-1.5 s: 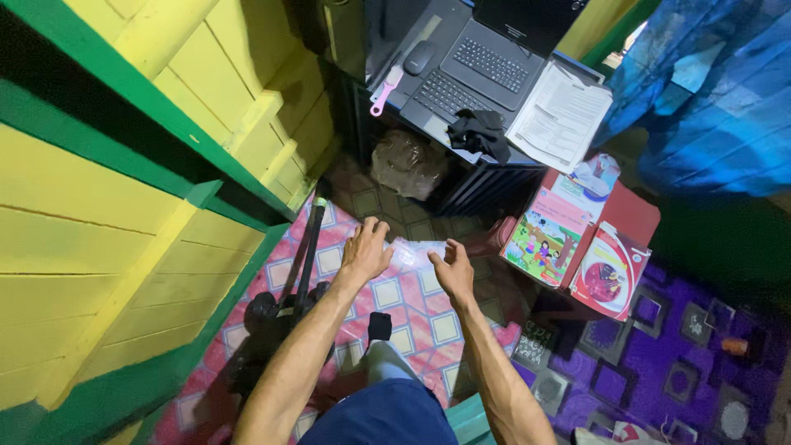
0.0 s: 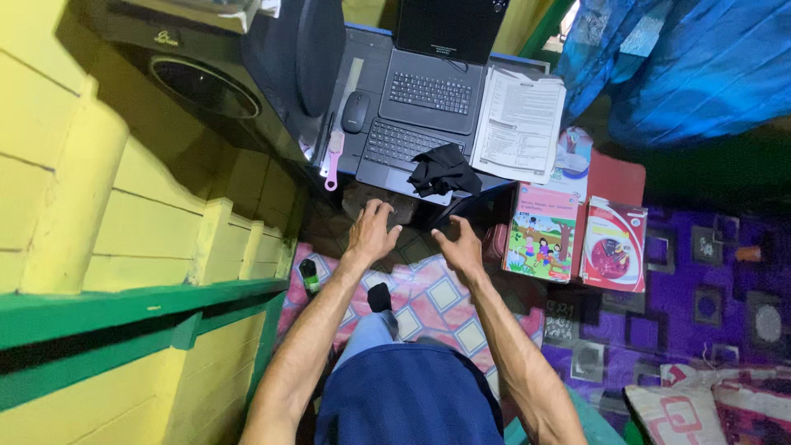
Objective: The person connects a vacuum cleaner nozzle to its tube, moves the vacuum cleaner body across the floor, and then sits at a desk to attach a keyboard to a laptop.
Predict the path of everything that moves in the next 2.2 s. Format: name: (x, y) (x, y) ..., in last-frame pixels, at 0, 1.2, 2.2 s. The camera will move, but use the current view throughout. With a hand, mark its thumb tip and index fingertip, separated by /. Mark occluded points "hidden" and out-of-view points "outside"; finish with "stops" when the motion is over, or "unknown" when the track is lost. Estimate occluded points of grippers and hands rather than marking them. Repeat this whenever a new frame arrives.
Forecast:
black keyboard with touchpad: (405, 161) (412, 153) (427, 150)
black cloth: (442, 172) (444, 174) (509, 136)
left hand: (398, 229)/(391, 210) (413, 205)/(400, 195) (409, 173)/(411, 173)
right hand: (435, 232)/(453, 218) (455, 191)/(441, 172) (495, 152)/(511, 131)

